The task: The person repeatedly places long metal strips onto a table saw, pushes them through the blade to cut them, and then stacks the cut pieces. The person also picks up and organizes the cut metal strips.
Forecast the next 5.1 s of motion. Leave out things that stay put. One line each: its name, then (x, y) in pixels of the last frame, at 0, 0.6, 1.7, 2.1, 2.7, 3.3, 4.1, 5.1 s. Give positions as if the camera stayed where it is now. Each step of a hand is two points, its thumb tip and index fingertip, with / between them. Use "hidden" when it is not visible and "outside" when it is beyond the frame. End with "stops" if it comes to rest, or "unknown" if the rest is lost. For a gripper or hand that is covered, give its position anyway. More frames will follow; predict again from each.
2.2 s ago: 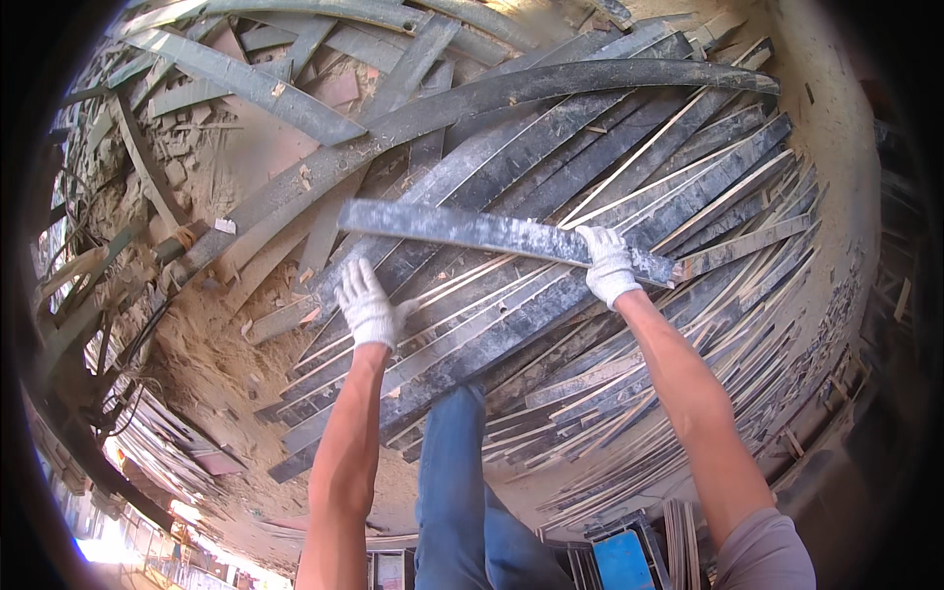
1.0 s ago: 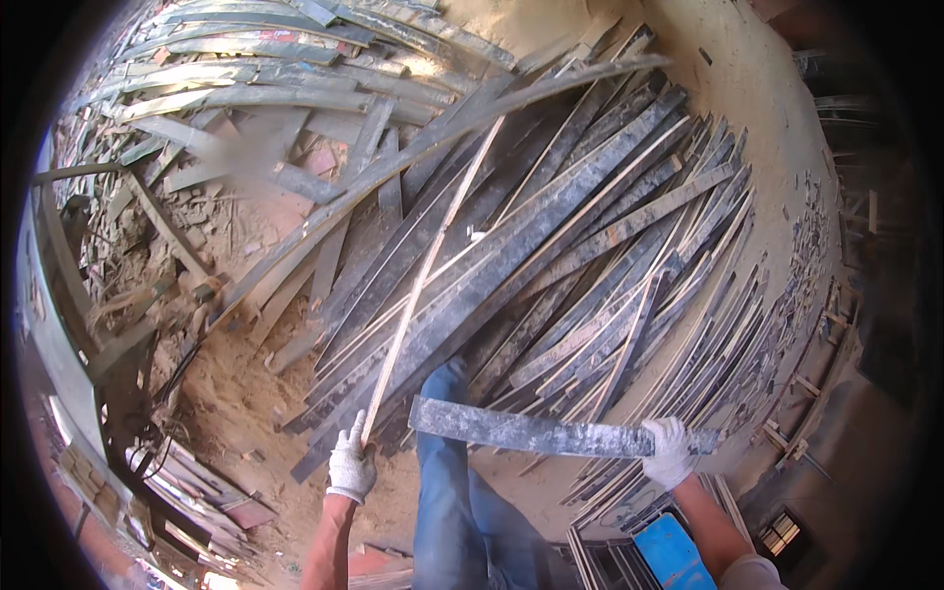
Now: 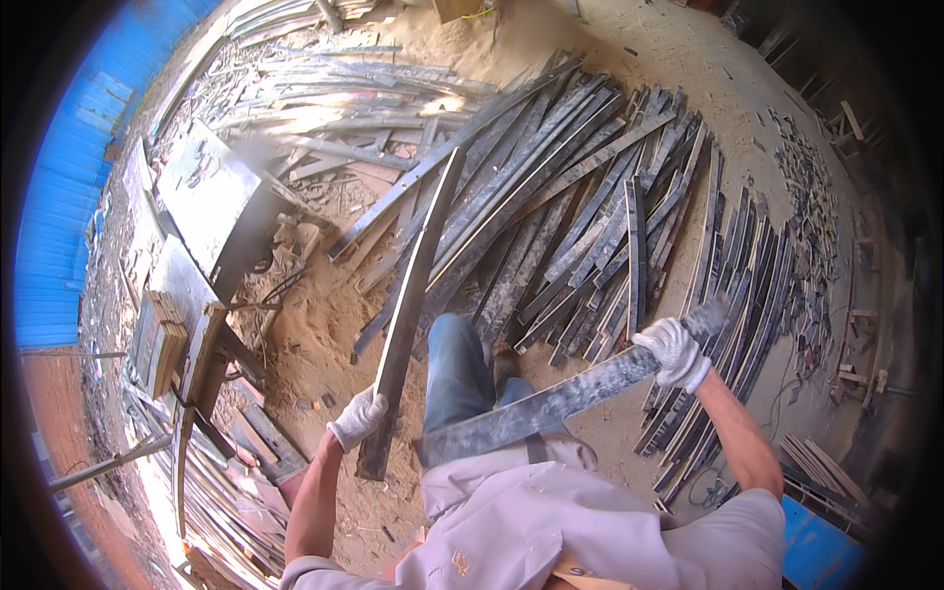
short dusty dark strip: (583, 389) (448, 340) (364, 168) (406, 149) stops
medium dark strip with pale edge: (410, 302) (431, 381) (385, 158) (387, 178) stops
long dark gray strip: (479, 214) (479, 214) (479, 214) (479, 214) (361, 268) (225, 321) (147, 367) (168, 333)
left hand: (385, 399)/(395, 396) (351, 458)/(365, 419) (334, 231)/(318, 206) (355, 335)/(351, 343) (304, 333)/(313, 331) (184, 395)/(197, 383) (119, 405)/(117, 394) (119, 390)/(120, 388)
right hand: (652, 363)/(637, 337) (463, 334)/(452, 325) (398, 396)/(402, 396) (379, 443)/(391, 450) (375, 412)/(389, 416) (258, 274)/(265, 278) (176, 323)/(181, 321) (248, 227)/(255, 234)

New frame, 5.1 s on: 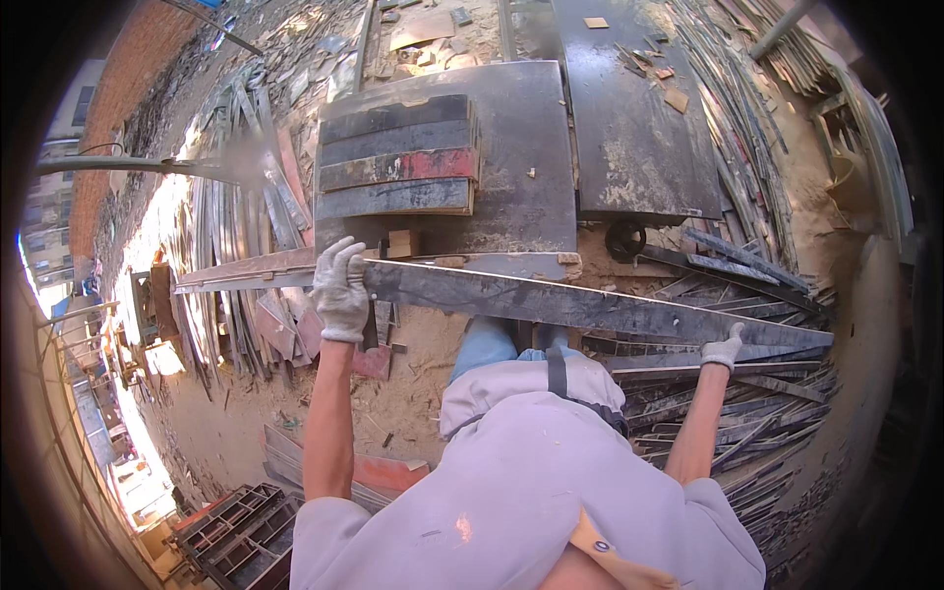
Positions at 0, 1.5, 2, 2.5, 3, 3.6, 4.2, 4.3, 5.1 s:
long dark gray strip: (590, 308) (652, 201) (636, 135) (625, 105) (692, 140) (653, 156) (639, 182) (629, 183) (631, 184)
small bunch of short cut strips: hidden hidden hidden hidden (520, 68) (487, 119) (510, 164) hidden hidden
sliding saw table with fence: (450, 170) (474, 96) (475, 63) (475, 43) (470, 36) (462, 80) (452, 104) (451, 105) (461, 105)
left hand: (361, 259)/(361, 250) (493, 165)/(495, 150) (494, 105)/(496, 95) (492, 74)/(494, 67) (488, 64)/(488, 59) (498, 127)/(478, 112) (481, 162)/(491, 140) (476, 166)/(487, 142) (486, 159)/(489, 141)
right hand: (742, 322)/(727, 315) (720, 175)/(710, 185) (650, 131)/(644, 101) (642, 101)/(635, 74) (645, 109)/(642, 82) (598, 138)/(596, 107) (677, 174)/(666, 147) (667, 174)/(655, 146) (634, 164)/(627, 152)

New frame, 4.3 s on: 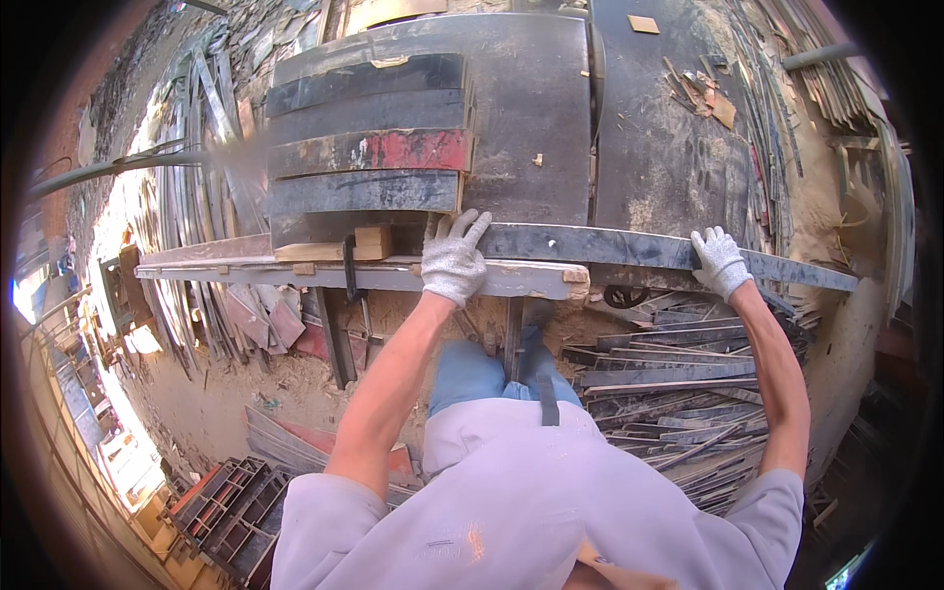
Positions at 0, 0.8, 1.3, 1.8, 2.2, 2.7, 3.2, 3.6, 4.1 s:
long dark gray strip: (649, 249) (653, 253) (686, 197) (724, 134) (785, 243) (745, 256) (655, 281) (650, 301) (645, 296)
sliding saw table with fence: (438, 147) (457, 144) (493, 77) (540, 4) (623, 36) (593, 147) (453, 184) (430, 194) (446, 187)
left hand: (469, 250)/(487, 217) (484, 239)/(490, 213) (505, 167)/(508, 154) (531, 73)/(531, 67) (576, 102)/(558, 90) (552, 236)/(530, 210) (492, 276)/(493, 252) (478, 289)/(491, 262) (486, 283)/(496, 257)
right hand: (700, 273)/(696, 236) (668, 262)/(663, 244) (679, 213)/(677, 172) (693, 143)/(691, 108) (711, 232)/(723, 188) (654, 273)/(672, 224) (711, 293)/(715, 264) (699, 317)/(696, 291) (651, 306)/(647, 277)

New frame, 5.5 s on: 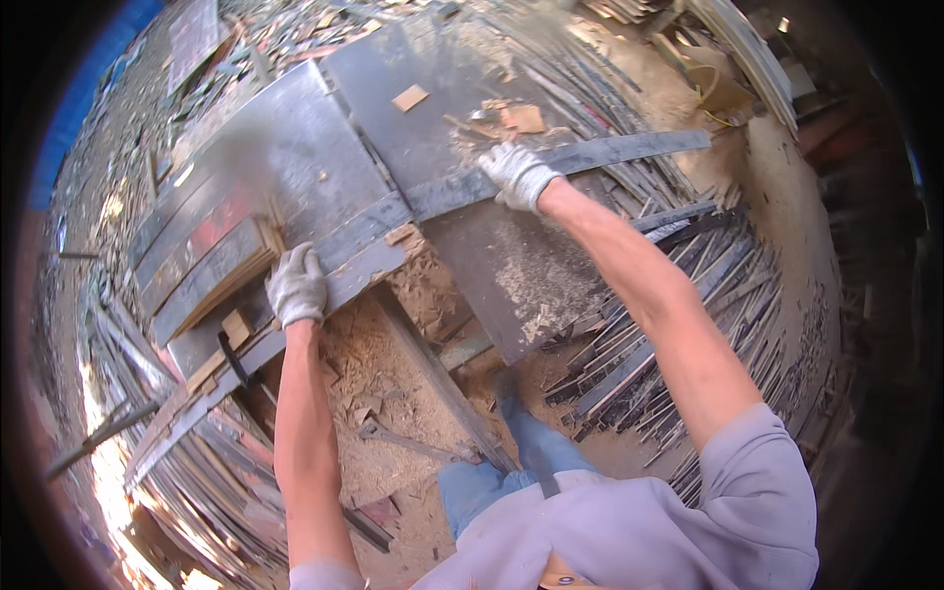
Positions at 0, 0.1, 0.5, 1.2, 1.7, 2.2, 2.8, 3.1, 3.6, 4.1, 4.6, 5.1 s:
long dark gray strip: (553, 162) (569, 183) (619, 273) (654, 367) (649, 390) (657, 377) (619, 334) stops
small bunch of short cut strips: (351, 236) (349, 242) (405, 313) (517, 462) (540, 483) (559, 506) (526, 494) (540, 477) (525, 535) outside outside (361, 548)
sliding saw table with fence: (265, 204) (268, 208) (289, 255) (355, 375) (362, 397) stops
left hand: (309, 256)/(307, 251) (315, 258)/(311, 254) (385, 325)/(373, 315) (514, 480)/(498, 471) (530, 515)/(536, 513) (549, 538)/(555, 537) (517, 513)/(524, 502) (537, 507)/(530, 490) (519, 535)/(514, 535) (511, 586)/outside outside (331, 579)/(285, 571)
right hand: (502, 197)/(487, 164) (541, 216)/(529, 196) (675, 334)/(679, 317) (711, 424)/(730, 414) (684, 441)/(691, 432) (694, 423)/(695, 414) (613, 428)/(598, 420) (573, 457)/(576, 429) (606, 495)/(583, 497) outside outside/(518, 567) (427, 517)/(435, 482)

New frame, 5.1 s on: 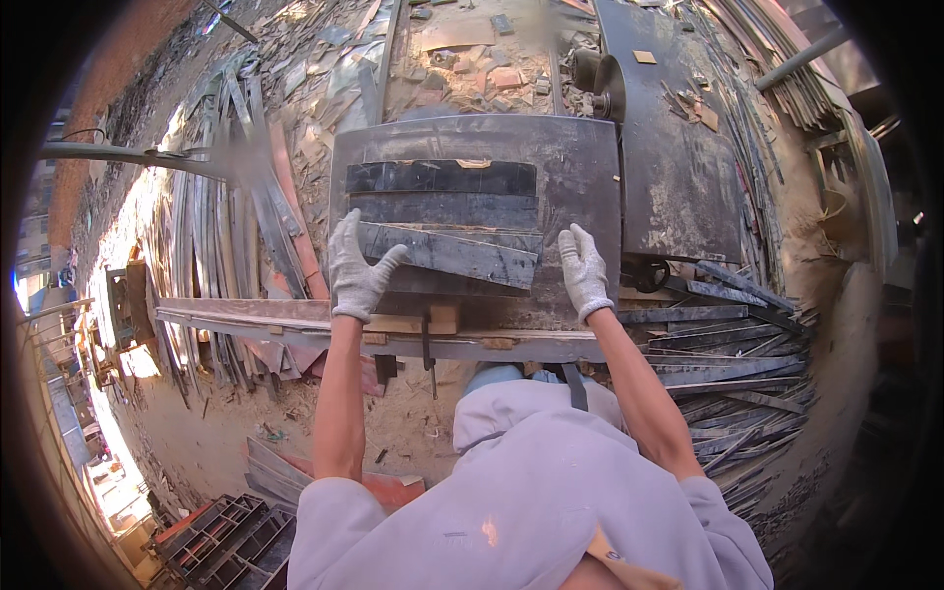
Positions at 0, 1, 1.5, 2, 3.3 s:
small bunch of short cut strips: (447, 254) (426, 257) (426, 256) (423, 259) (586, 342)
stack of black and red cut strips: (443, 209) (424, 216) (410, 212) (427, 222) (604, 287)
left hand: (393, 256)/(353, 220) (318, 230)/(351, 237) (302, 292)/(325, 297) (367, 281)/(393, 254) (547, 321)/(557, 314)
right hand: (554, 235)/(564, 229) (527, 216)/(496, 228) (502, 114)/(500, 127) (406, 163)/(432, 169) (630, 242)/(626, 260)

